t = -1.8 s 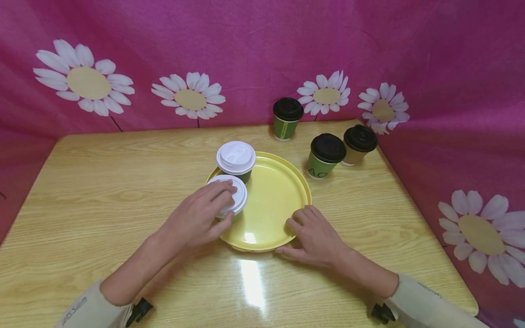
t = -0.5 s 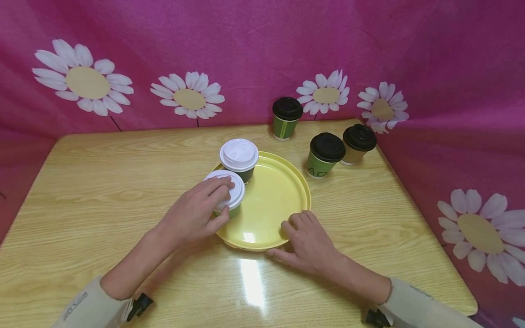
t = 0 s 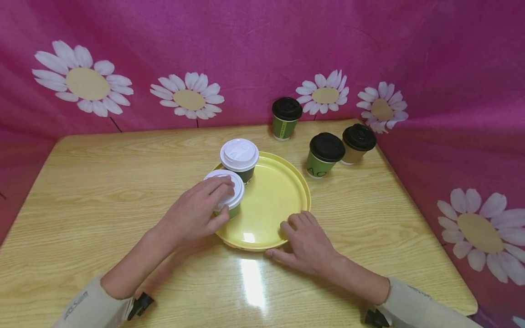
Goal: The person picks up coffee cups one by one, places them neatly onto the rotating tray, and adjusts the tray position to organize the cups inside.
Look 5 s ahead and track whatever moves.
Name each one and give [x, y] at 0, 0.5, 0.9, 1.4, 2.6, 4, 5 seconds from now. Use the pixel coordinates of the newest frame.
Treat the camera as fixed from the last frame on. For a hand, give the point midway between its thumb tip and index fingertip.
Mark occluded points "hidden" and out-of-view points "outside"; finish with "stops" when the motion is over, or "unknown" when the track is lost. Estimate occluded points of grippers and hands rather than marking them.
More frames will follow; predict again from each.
left hand: [234, 197] [234, 196] [237, 195] [251, 209] [265, 242] [261, 247] [261, 245]

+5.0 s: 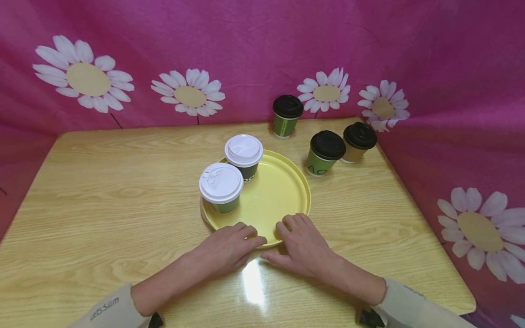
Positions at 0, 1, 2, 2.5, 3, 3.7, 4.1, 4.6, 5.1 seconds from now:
right hand: [276, 243] [298, 195] [331, 171] [331, 169] [330, 166] [326, 161] [326, 158] [325, 155] [323, 153]

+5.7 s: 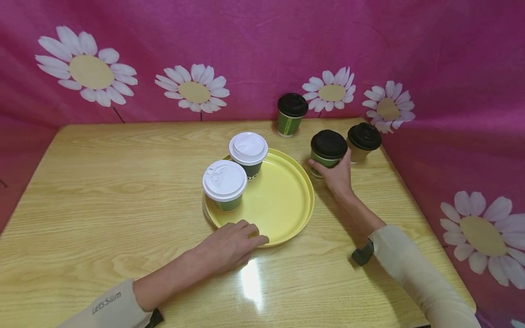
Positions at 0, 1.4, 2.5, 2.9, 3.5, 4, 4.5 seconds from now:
green lettered cup with black lid: [326, 151] [333, 153] [319, 160] [308, 168] [295, 180] [291, 185] [283, 193]
right hand: [326, 152] [330, 154] [315, 162] [303, 170] [294, 181] [289, 187] [282, 194]

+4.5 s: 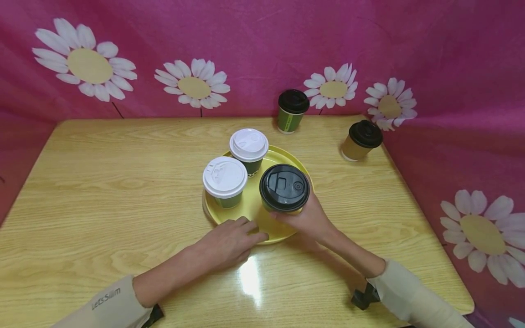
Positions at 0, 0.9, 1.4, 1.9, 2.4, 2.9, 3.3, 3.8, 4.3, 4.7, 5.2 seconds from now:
green lettered cup with black lid: [284, 190] [271, 196] [269, 197] [267, 198] [267, 198] [264, 200] [264, 202] [260, 206] [257, 208] stops
left hand: [262, 238] [261, 238] [261, 238] [260, 237] [257, 235] [257, 229] [252, 217] [255, 207] [265, 213] stops
right hand: [282, 192] [270, 197] [267, 197] [266, 199] [265, 199] [263, 200] [262, 202] [258, 207] [255, 209] stops

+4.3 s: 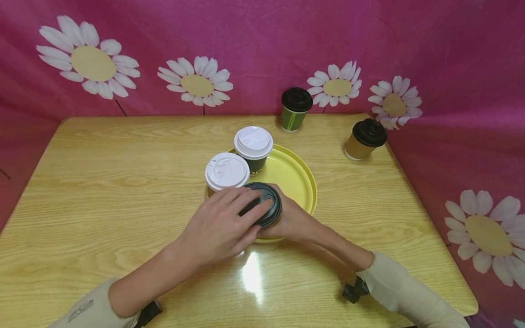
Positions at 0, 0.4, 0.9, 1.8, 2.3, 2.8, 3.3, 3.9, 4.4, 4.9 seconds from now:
right hand: [257, 208] [256, 208] [255, 208] [263, 205] [274, 198] [282, 193] [290, 200] [298, 209] [299, 214] [298, 216]

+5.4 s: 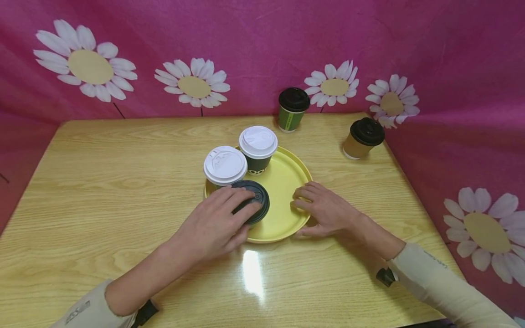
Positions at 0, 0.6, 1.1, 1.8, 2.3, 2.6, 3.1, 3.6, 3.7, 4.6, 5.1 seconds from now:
dark cup with white lid: [258, 149] [261, 149] [265, 149] [268, 149] [272, 150] [273, 150] [275, 151] [277, 152] [277, 152] [280, 154] [282, 155]
green cup with white lid: [226, 170] [227, 167] [228, 165] [230, 161] [232, 159] [233, 158] [235, 156] [236, 155] [236, 154] [239, 152] [241, 151]
green lettered cup with black lid: [248, 205] [245, 203] [242, 202] [238, 198] [236, 196] [235, 195] [233, 193] [232, 191] [232, 190] [230, 187] [230, 185]
left hand: [257, 212] [252, 211] [248, 209] [243, 206] [241, 206] [242, 205] [241, 203] [240, 201] [240, 201] [235, 198] [232, 195]
right hand: [296, 217] [294, 220] [291, 224] [289, 228] [286, 232] [283, 232] [281, 235] [279, 237] [278, 237] stops

